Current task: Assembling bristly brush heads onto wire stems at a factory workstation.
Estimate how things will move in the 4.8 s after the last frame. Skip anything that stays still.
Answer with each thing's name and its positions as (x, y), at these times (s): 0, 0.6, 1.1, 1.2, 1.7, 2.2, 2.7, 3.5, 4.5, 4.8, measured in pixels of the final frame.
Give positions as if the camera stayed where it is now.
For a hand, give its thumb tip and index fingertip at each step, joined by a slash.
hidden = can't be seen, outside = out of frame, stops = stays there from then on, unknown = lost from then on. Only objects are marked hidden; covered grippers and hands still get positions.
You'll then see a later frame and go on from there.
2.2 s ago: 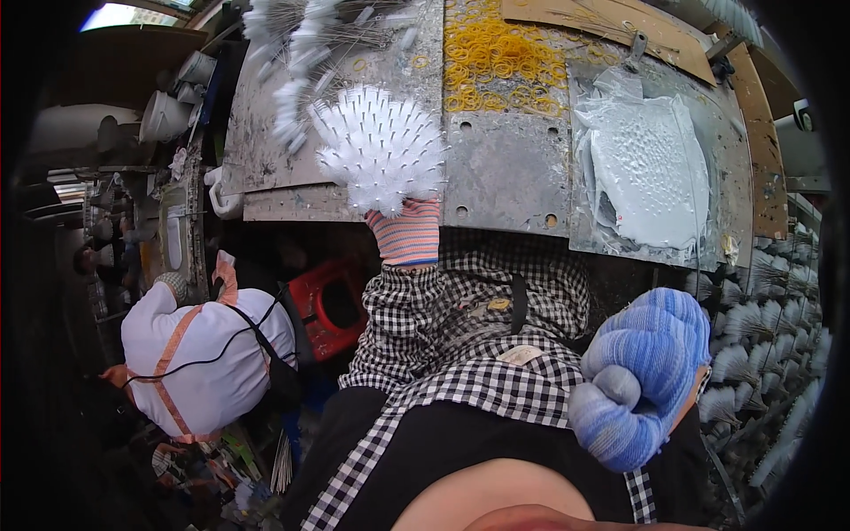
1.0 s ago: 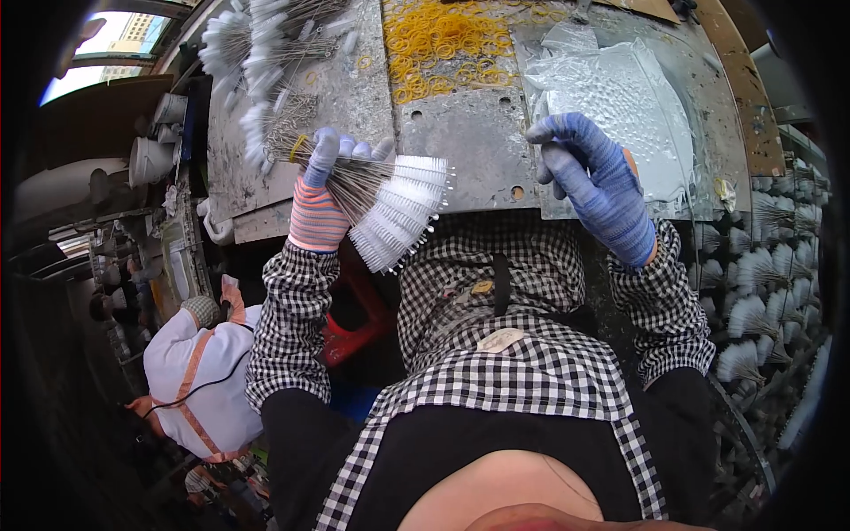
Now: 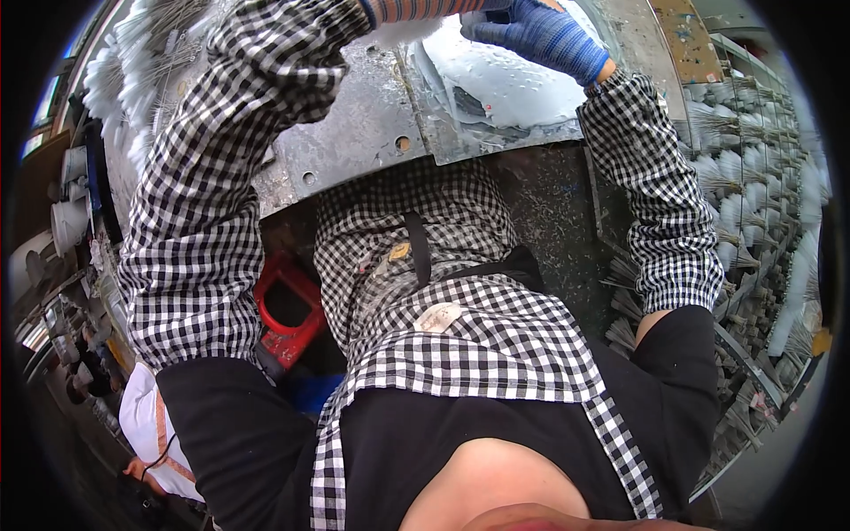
rubber-banded bundle of white wire brushes: (414, 24) (571, 34) (575, 30) (567, 23) (406, 15) (554, 19) (548, 22) (401, 4) (536, 11) (543, 21)
left hand: outside (553, 14)/(537, 12) (555, 15)/(544, 13) outside/(575, 10) outside outside (512, 5)/outside outside outside outside
right hand: (474, 32)/(473, 15) (484, 41)/(482, 31) (491, 33)/(489, 24) (488, 32)/(494, 25) (465, 7)/outside (484, 25)/(487, 15) (481, 36)/(486, 29) (471, 7)/outside (483, 14)/outside (483, 30)/(484, 15)

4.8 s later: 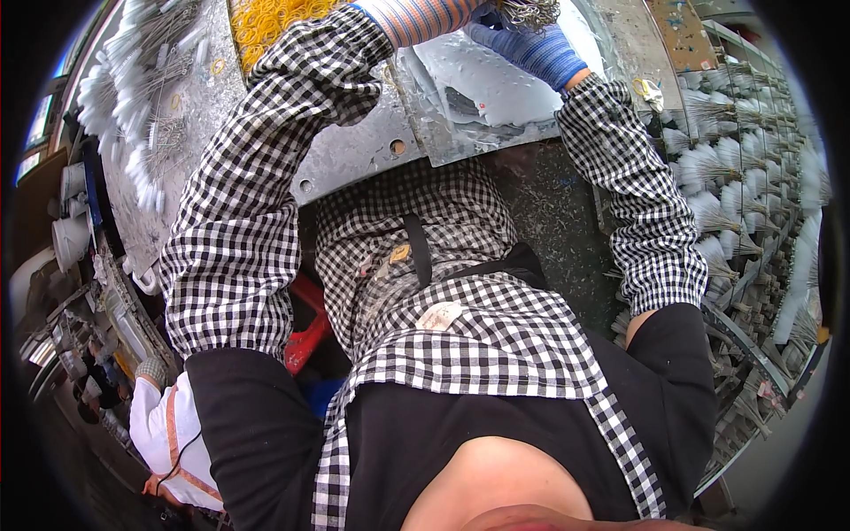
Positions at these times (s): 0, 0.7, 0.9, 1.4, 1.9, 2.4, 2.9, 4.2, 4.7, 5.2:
rubber-banded bundle of white wire brushes: (529, 13) (405, 11) (411, 14) (531, 13) outside (276, 84) (260, 126) (194, 237) (211, 219) (357, 132)
left hand: outside outside outside outside outside (290, 43)/(310, 39) (223, 157)/(243, 134) (190, 271)/(190, 238) (250, 239)/(210, 254) (329, 214)/(302, 194)
right hand: (469, 26)/(468, 11) outside (450, 5)/outside (465, 29)/outside (471, 37)/(474, 18) (268, 506)/(241, 493) (245, 457)/(250, 453) (327, 414)/(290, 392) (252, 214)/(260, 232) (309, 190)/(294, 166)

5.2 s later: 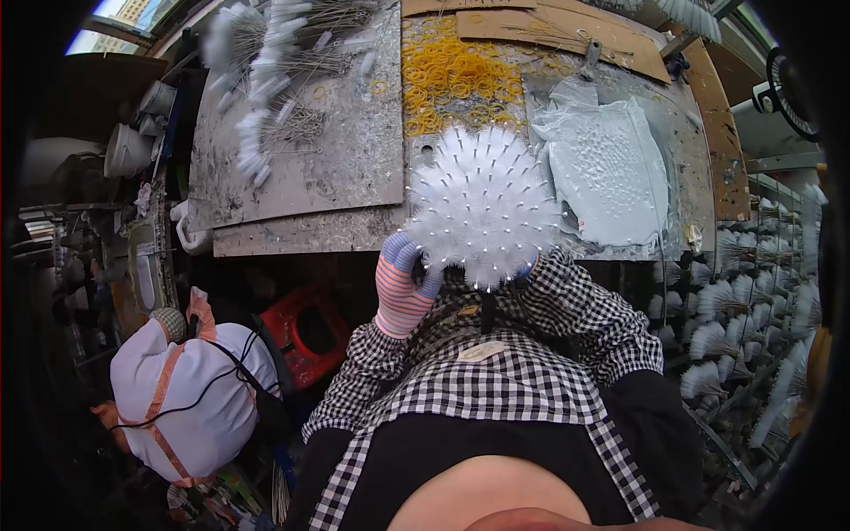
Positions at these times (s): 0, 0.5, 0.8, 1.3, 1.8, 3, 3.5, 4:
rubber-banded bundle of white wire brushes: (481, 206) (482, 232) (488, 233) (468, 216) (450, 201) (422, 129) (446, 133) (525, 130)
left hand: (442, 265)/(431, 239) (497, 285)/(494, 238) (501, 283)/(493, 237) (489, 269)/(476, 219) (475, 242)/(456, 194) (440, 121)/(450, 89) (448, 123)/(454, 74) (536, 89)/(543, 69)
right hand: (414, 235)/(405, 208) (461, 275)/(458, 234) (461, 271)/(461, 233) (455, 282)/(455, 237) (452, 278)/(450, 248) (449, 156)/(462, 111) (484, 166)/(474, 165) (549, 130)/(553, 115)

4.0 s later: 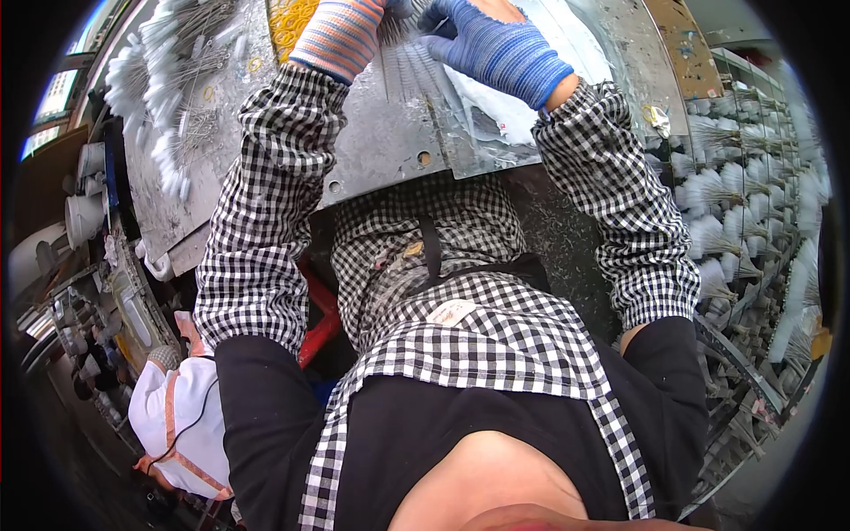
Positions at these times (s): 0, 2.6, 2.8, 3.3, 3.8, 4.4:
rubber-banded bundle of white wire brushes: (409, 46) (157, 93) (163, 89) (159, 88) (214, 1) outside
left hand: outside (125, 70)/(126, 69) (131, 59)/(132, 57) (142, 56)/(135, 52) outside outside
right hand: (437, 37)/(442, 19) (120, 45)/(123, 36) (119, 50)/(121, 41) (113, 63)/(108, 59) (188, 23)/(149, 17) (297, 147)/(272, 131)

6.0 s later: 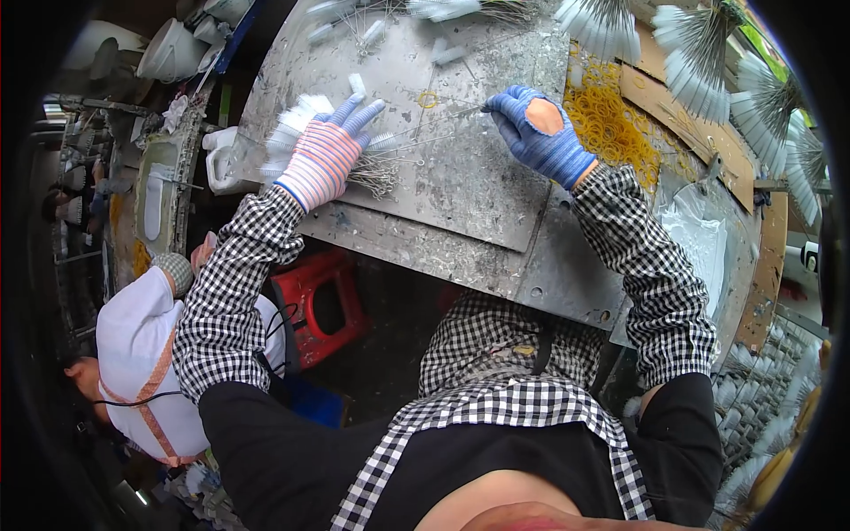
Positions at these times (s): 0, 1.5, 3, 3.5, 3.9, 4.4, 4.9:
loose bunch of white wire brushes: (332, 149) (695, 463) (653, 422) (633, 356) (632, 384) (651, 416) (657, 372)
left hand: (339, 167)/(363, 133) (641, 250)/(644, 223) (638, 269)/(659, 266) (694, 232)/(718, 237) (645, 251)/(665, 247) (657, 258)/(675, 263) (669, 254)/(688, 263)
right hand: (492, 120)/(481, 110) (614, 246)/(611, 192) (559, 248)/(570, 220) (579, 237)/(588, 200) (558, 234)/(562, 214) (561, 248)/(576, 217) (569, 242)/(581, 225)

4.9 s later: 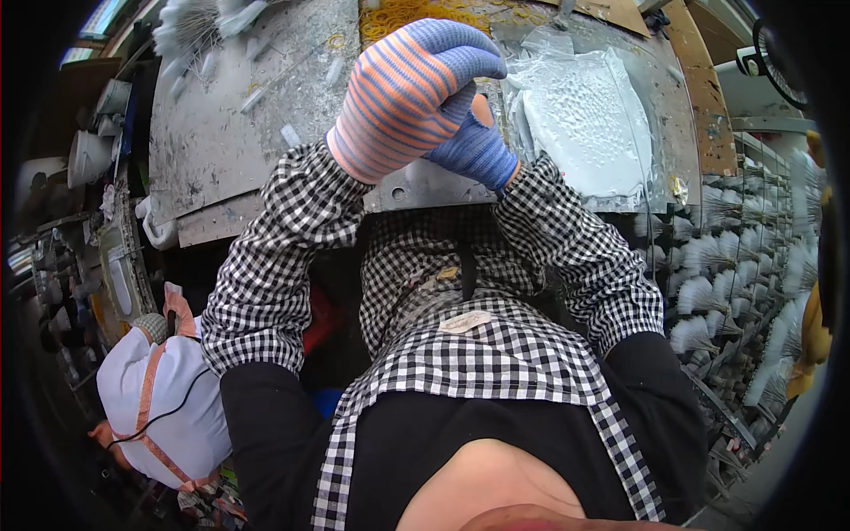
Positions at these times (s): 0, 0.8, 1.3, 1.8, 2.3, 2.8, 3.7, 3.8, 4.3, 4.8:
loose bunch of white wire brushes: (428, 170) (579, 139) (576, 137) (574, 136) (572, 133) (571, 134) (572, 142) stops
left hand: (465, 71)/(496, 65) (662, 86)/(678, 93) (651, 88)/(662, 93) (646, 80)/(660, 85) (638, 86)/(655, 90) (638, 88)/(654, 93) (624, 104)/(650, 107) stops
right hand: (397, 133)/(410, 114) (561, 99)/(574, 83) (557, 85)/(577, 55) (561, 80)/(578, 51) (565, 74)/(587, 51) (563, 72)/(574, 56) (572, 71)/(573, 58) (569, 71)/(568, 59) (576, 75)/(573, 65) (561, 79)/(564, 66)

